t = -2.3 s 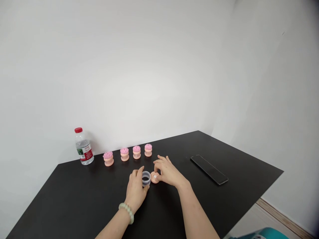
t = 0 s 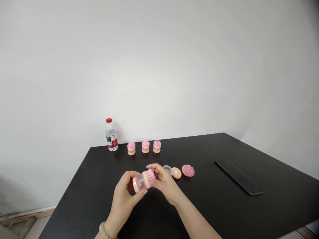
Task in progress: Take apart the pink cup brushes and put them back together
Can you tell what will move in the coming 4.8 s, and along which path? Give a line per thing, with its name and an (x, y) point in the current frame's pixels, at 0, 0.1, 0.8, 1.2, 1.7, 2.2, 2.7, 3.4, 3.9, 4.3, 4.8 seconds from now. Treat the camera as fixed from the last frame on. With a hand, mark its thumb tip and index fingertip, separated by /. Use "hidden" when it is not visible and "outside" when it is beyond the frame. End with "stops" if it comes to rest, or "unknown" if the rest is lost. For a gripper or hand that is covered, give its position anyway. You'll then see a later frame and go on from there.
pink bristle brush head: (150, 176) (150, 177) (150, 178) (149, 179) (148, 182) (152, 177) (144, 180) (148, 179) stops
clear plastic brush cup: (142, 181) (142, 182) (141, 182) (140, 184) (139, 190) (133, 180) (119, 169) (133, 177) (138, 180) (135, 181) (134, 180)
peach brush cap: (136, 185) (136, 185) (136, 185) (134, 187) (135, 194) (127, 188) (123, 174) (138, 178) (144, 180) (142, 183) (141, 181)
left hand: (145, 188)/(141, 177) (145, 187)/(140, 177) (146, 186)/(140, 177) (147, 187)/(140, 180) (144, 188)/(142, 183) (130, 173)/(137, 172) (120, 170)/(120, 167) (137, 177)/(132, 171) (143, 180)/(140, 175) (138, 175)/(140, 184) (138, 174)/(139, 181)
right hand: (146, 183)/(146, 169) (146, 185)/(146, 171) (144, 192)/(145, 167) (143, 193)/(144, 168) (143, 198)/(143, 169) (147, 187)/(148, 166) (142, 186)/(142, 175) (143, 183)/(145, 165) (141, 183)/(140, 174) (136, 198)/(138, 175) (137, 199)/(139, 168)

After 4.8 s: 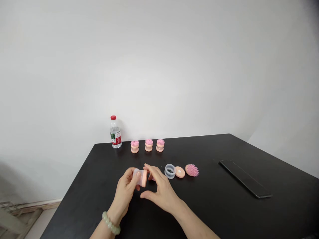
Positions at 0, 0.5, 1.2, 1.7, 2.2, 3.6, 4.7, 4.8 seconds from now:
pink bristle brush head: (151, 177) hidden hidden hidden (155, 171) (151, 174) (154, 173) (154, 173)
clear plastic brush cup: (138, 177) (132, 172) (129, 174) (129, 176) (133, 178) (135, 181) (132, 179) (132, 179)
peach brush cap: (145, 178) (152, 173) (141, 180) (143, 177) stops
left hand: (142, 170)/(143, 178) (135, 166)/(134, 168) (129, 179)/(129, 168) (128, 180)/(129, 168) (133, 186)/(132, 172) (137, 182)/(136, 171) (131, 168)/(126, 162) (130, 168)/(126, 162)
right hand: (140, 195)/(142, 165) (149, 180)/(149, 165) (137, 188)/(138, 171) (149, 178)/(146, 169) (155, 179)/(152, 162) (154, 184)/(145, 164) (158, 145)/(160, 137) (157, 143)/(158, 139)

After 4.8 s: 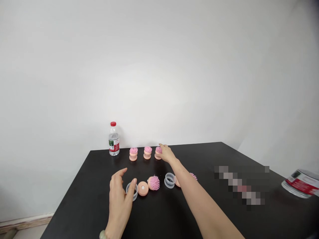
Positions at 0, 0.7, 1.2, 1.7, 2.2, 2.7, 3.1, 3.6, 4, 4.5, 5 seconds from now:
pink bristle brush head: (159, 150) (156, 179) (162, 188) (161, 186) (166, 193) (190, 204) (207, 214) (206, 217) stops
clear plastic brush cup: (158, 155) (149, 186) (149, 192) (149, 191) (149, 199) (155, 211) (165, 222) (168, 223) (171, 224) stops
peach brush cap: (158, 158) (143, 191) (143, 196) (143, 193) (141, 205) (146, 221) (164, 224) (167, 225) outside (178, 236) outside
left hand: (132, 178)/(127, 171) (151, 196)/(145, 181) (156, 198)/(149, 192) (156, 193)/(150, 191) (146, 184)/(148, 207) (150, 208)/(156, 210) outside/(169, 219) outside/(171, 219) outside/(170, 221) outside/(171, 222) (179, 237)/(166, 226)
right hand: (156, 150)/(158, 146) (151, 183)/(153, 175) (154, 204)/(154, 182) (157, 207)/(154, 173) (158, 213)/(156, 182) (185, 219)/(181, 200) (204, 224)/(198, 206) (200, 227)/(197, 200) outside/(178, 224) outside/(174, 220) outside/(175, 223)

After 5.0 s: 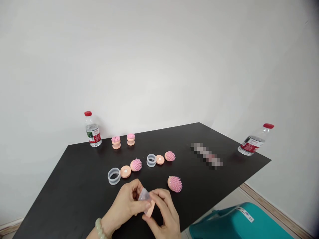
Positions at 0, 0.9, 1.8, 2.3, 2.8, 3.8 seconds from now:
clear plastic brush cup: (145, 198) (144, 198) (141, 194) (144, 193) (151, 192) (152, 195)
peach brush cap: (150, 208) (152, 201) (162, 192) (162, 188) stops
left hand: (152, 204)/(142, 198) (151, 214)/(143, 193) (148, 190)/(144, 188) (145, 203)/(146, 185) (154, 201)/(154, 181) (114, 173)/(110, 178)
right hand: (148, 211)/(149, 194) (146, 211)/(150, 191) (159, 197)/(157, 181) (159, 196)/(158, 179) (171, 198)/(172, 187) (174, 200)/(168, 191)

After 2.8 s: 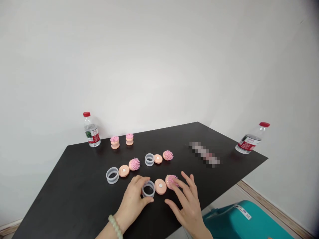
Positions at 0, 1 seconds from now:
left hand: (151, 199)/(152, 180) (111, 172)/(108, 176)

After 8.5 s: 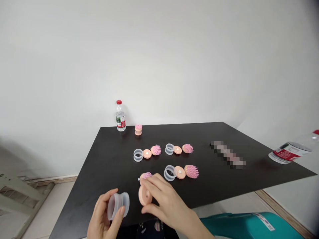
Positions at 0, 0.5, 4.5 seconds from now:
clear plastic brush cup: (119, 206) (113, 188) (119, 184)
peach brush cap: (145, 195) (131, 185) (132, 184)
pink cup brush: (138, 130) (138, 130) (140, 234)
left hand: (121, 201)/(116, 191) (117, 189)/(113, 180) unknown
right hand: (141, 211)/(137, 184) (127, 198)/(133, 182) outside/(139, 223)

